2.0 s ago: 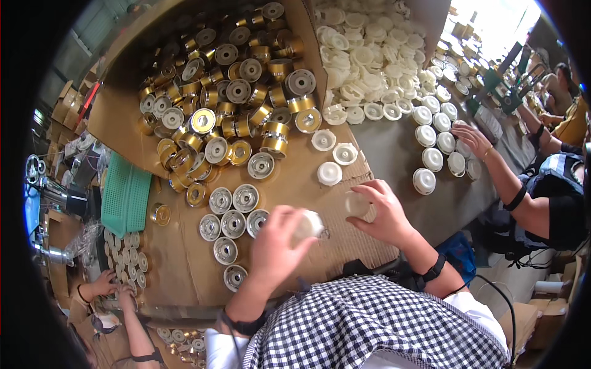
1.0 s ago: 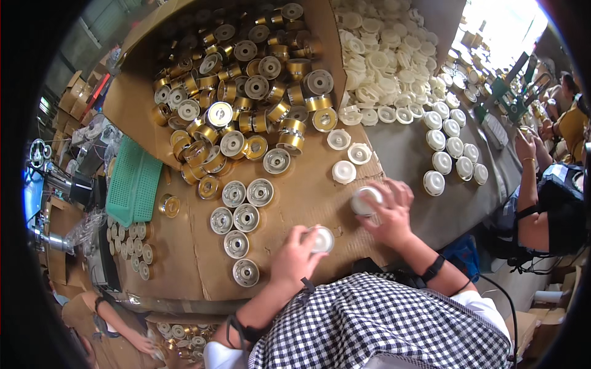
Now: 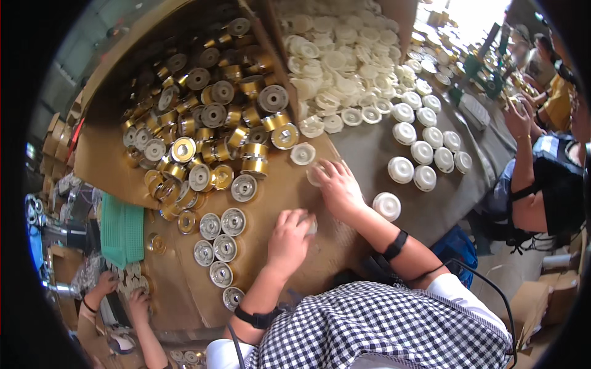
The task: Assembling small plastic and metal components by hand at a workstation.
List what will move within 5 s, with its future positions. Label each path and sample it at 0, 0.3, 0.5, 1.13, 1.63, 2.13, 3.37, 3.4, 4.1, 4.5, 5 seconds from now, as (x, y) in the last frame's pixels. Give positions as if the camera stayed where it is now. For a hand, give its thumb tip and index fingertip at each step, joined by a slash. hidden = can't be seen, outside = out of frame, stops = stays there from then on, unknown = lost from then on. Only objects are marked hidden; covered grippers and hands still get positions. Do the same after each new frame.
white plastic cap: (387, 206) (387, 206) (387, 206) (387, 206) (387, 206) (423, 191) (440, 167) stops
white plastic cap: (310, 225) (282, 252) (222, 245) (228, 245) (275, 252) (376, 208) (387, 180) stops
white plastic cap: (316, 174) (308, 228) (317, 232) (226, 220) (293, 229) (400, 200) (413, 167) stops
white plastic cap: (303, 154) (303, 154) (303, 154) (303, 154) (303, 154) (303, 154) hidden hidden (297, 257) (208, 224) (211, 225)
white plastic cap: hidden hidden hidden hidden hidden hidden (356, 137) (352, 144) (335, 201) (347, 199) (261, 192)
white plastic cap: hidden hidden hidden hidden hidden hidden (336, 139) (336, 142) (299, 166) stops
gold metal cup: (224, 247) (224, 247) (224, 247) (232, 247) (277, 255) (375, 211) (390, 186) stops
gold metal cup: (233, 221) (233, 221) (233, 221) (231, 221) (295, 231) (399, 202) hidden hidden (417, 174) stops
left hand: (310, 237)/(312, 216) (290, 267)/(287, 245) (232, 251)/(217, 233) (240, 250)/(225, 235) (283, 262)/(275, 241) (373, 219)/(378, 197) (318, 239)/(326, 226) (317, 242)/(325, 229) (307, 267)/(297, 244) (218, 228)/(201, 214) (222, 232)/(207, 217)
right hand: (325, 192)/(315, 169) (320, 232)/(317, 220) (320, 226)/(320, 206) (239, 231)/(222, 215) (308, 246)/(285, 225) (388, 214)/(397, 189) (360, 155)/(357, 147) (356, 162)/(352, 154) (335, 207)/(329, 190) (347, 217)/(337, 189) (264, 209)/(254, 183)

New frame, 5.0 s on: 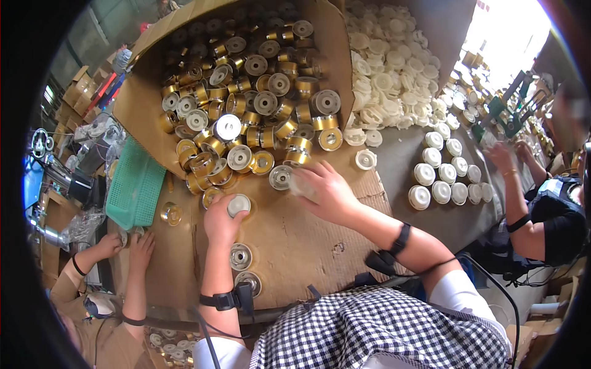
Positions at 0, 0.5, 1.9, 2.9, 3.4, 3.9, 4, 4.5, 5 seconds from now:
white plastic cap: (239, 206) (245, 208) (421, 211) stops
white plastic cap: (303, 183) (288, 200) (445, 198) stops
white plastic cap: (337, 197) (337, 197) (341, 210) (318, 281) (231, 296) (266, 280) (293, 268) (407, 216) (417, 199)
white plastic cap: (366, 160) (366, 160) hidden (300, 219) (234, 260) (303, 244) (335, 242) (437, 230) (440, 208)
gold metal cup: (239, 208) (246, 211) (418, 215) (418, 215) (418, 215) (418, 215) (418, 215) hidden hidden
gold metal cup: (282, 177) (287, 203) (438, 203) (438, 203) (438, 203) (438, 203) (438, 203) hidden hidden
gold metal cup: (248, 284) (248, 284) (248, 284) (248, 284) (247, 285) (270, 279) (293, 270) (404, 219) (416, 201)
gold metal cup: (240, 256) (240, 256) (240, 256) (240, 256) (243, 259) (305, 245) (335, 243) (435, 233) (438, 211)
left hand: (247, 216)/(235, 198) (252, 216)/(241, 198) (328, 238)/(336, 218) (329, 287)/(327, 265) (260, 300)/(235, 286) (275, 288)/(259, 270) (297, 280)/(286, 259) (400, 231)/(404, 208) (397, 227)/(399, 191)
right hand: (301, 200)/(297, 174) (294, 219)/(285, 195) (347, 199)/(336, 183) (309, 227)/(304, 201) (254, 268)/(238, 253) (314, 257)/(302, 239) (339, 255)/(333, 234) (423, 233)/(455, 211) (430, 211)/(461, 189)

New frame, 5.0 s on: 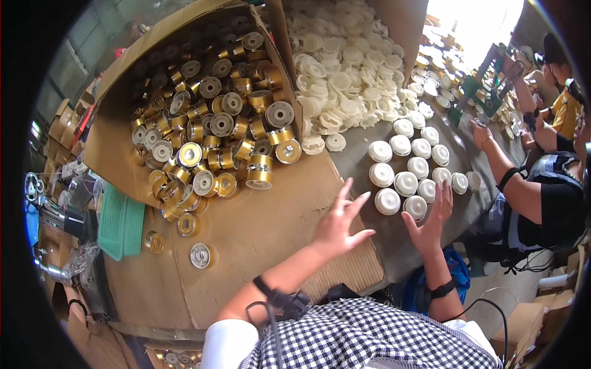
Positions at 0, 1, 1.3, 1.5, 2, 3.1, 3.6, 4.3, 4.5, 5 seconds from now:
white plastic cap: hidden (347, 226) (349, 221) (313, 213) (358, 237) (388, 200) stops
gold metal cup: (200, 256) (268, 225) (305, 218) (305, 218) (357, 241) (387, 204) stops
gold metal cup: hidden hidden hidden hidden hidden hidden hidden (262, 225) (277, 238) (277, 240)
gold metal cup: hidden hidden hidden hidden hidden hidden hidden (275, 243) (286, 270) (286, 270)
gold metal cup: hidden hidden hidden hidden hidden hidden (261, 130) (285, 218) (298, 225) (303, 219)
gold metal cup: hidden hidden hidden hidden hidden hidden hidden (249, 197) (266, 215) (266, 215)
left hand: (371, 231)/(368, 195) (286, 241)/(257, 217) (311, 249)/(289, 215) (303, 244)/(283, 216) (296, 245)/(289, 224) (302, 245)/(295, 225) (295, 239)/(270, 217) (282, 232)/(244, 217) (284, 237)/(261, 218) (256, 365)/(190, 354)
right hand: (406, 210)/(438, 182) (345, 218)/(351, 199) (341, 235)/(346, 206) (309, 224)/(310, 193) (348, 253)/(351, 226) (322, 195)/(318, 161) (264, 144)/(268, 113) (284, 219)/(281, 197) (296, 221)/(292, 208) (301, 218)/(297, 206)

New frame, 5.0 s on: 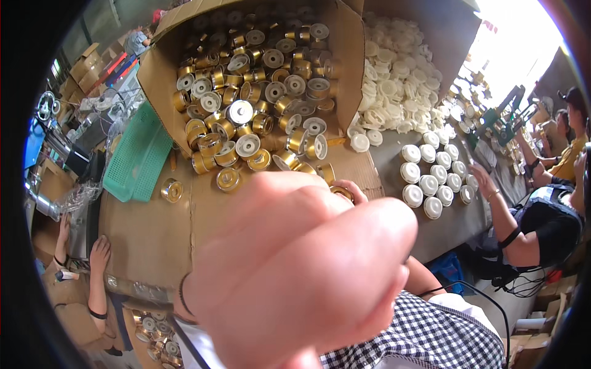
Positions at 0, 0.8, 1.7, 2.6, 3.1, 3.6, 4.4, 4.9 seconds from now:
gold metal cup: (307, 213) (307, 216) (309, 226) (308, 243) (308, 243) (308, 243) (303, 258) (301, 255)
gold metal cup: (341, 195) (341, 195) (347, 194) (360, 210) stops
gold metal cup: (325, 173) (325, 173) (325, 173) (325, 173) (332, 191) (337, 202) hidden hidden
gold metal cup: (316, 147) (316, 147) (316, 147) (325, 143) (333, 159) (350, 159) hidden hidden
gold metal cup: (297, 141) (297, 141) (297, 141) (301, 160) (309, 176) (309, 176) (343, 193) (348, 202)
gold metal cup: (284, 161) (284, 161) (284, 161) (284, 161) (291, 169) (276, 202) (264, 210) (264, 210)
gold metal cup: hidden hidden hidden hidden hidden (316, 156) (322, 177) (326, 184)
white plastic cap: hidden (361, 142) (361, 142) (361, 142) (361, 142) (348, 140) (333, 147) (332, 148)
right hand: (334, 197)/(331, 186) (336, 191)/(335, 178) (329, 197)/(335, 170) (308, 165)/(308, 148) (343, 153)/(339, 155) (345, 161)/(348, 147) (328, 182)/(325, 170) (321, 170)/(327, 151)

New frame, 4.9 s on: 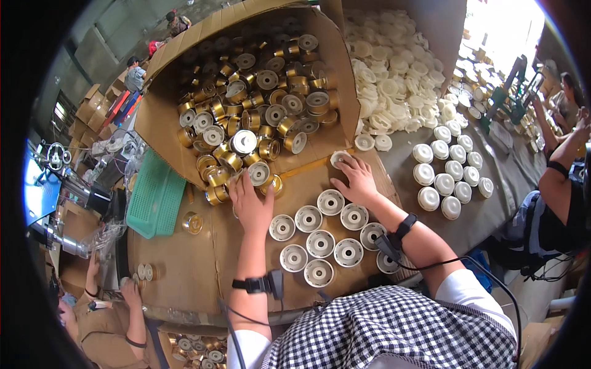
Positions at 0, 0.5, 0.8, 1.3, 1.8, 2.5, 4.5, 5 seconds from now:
gold metal cup: (240, 208) (313, 189) (314, 189) (314, 189) (314, 189) (314, 189) hidden hidden
gold metal cup: (272, 185) (272, 185) (276, 185) (290, 189) (281, 201) (281, 201) hidden hidden
gold metal cup: (217, 194) (218, 217) (216, 239) (216, 239) (216, 266) (256, 253) hidden hidden
left hand: (269, 187)/(247, 170) (322, 199)/(322, 188) (286, 194)/(275, 175) (299, 196)/(286, 179) (217, 257)/(198, 251) (254, 250)/(236, 240) (256, 218)/(247, 215) (258, 218)/(250, 205)
right hand: (333, 183)/(336, 162) (346, 175)/(347, 162) (346, 174)/(346, 163) (350, 174)/(350, 165) (353, 169)/(351, 162) (260, 220)/(247, 207) (266, 167)/(282, 174) (280, 173)/(279, 158)

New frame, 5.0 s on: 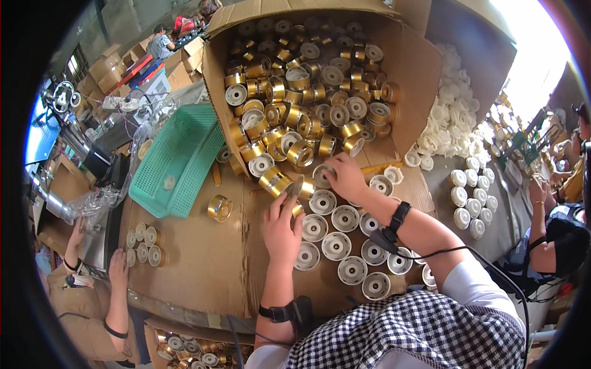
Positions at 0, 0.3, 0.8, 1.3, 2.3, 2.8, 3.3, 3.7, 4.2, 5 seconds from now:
gold metal cup: (324, 175) (324, 205) (330, 214) (330, 214) hidden hidden hidden hidden hidden hidden
gold metal cup: (295, 210) (292, 215) (294, 217) (298, 211) (303, 215) (320, 218) (320, 218) (320, 218) hidden hidden
gold metal cup: (273, 181) (273, 181) (273, 181) (273, 181) (266, 222) (294, 214) (290, 219) (296, 219) stops
left hand: (301, 216)/(296, 200) (298, 219)/(286, 199) (307, 224)/(311, 205) (297, 216)/(292, 195) (262, 211)/(258, 208) (288, 215)/(281, 203) (284, 214)/(275, 196) (325, 281)/(309, 231) (344, 295)/(340, 246) (400, 284)/(400, 255)
right hand: (325, 173)/(326, 158) (322, 202)/(317, 185) (302, 201)/(292, 174) (319, 181)/(323, 175) (304, 217)/(296, 201) (371, 196)/(369, 184) (432, 278)/(451, 230) (405, 283)/(421, 237) (472, 280)/(471, 275) (421, 308)/(421, 309)

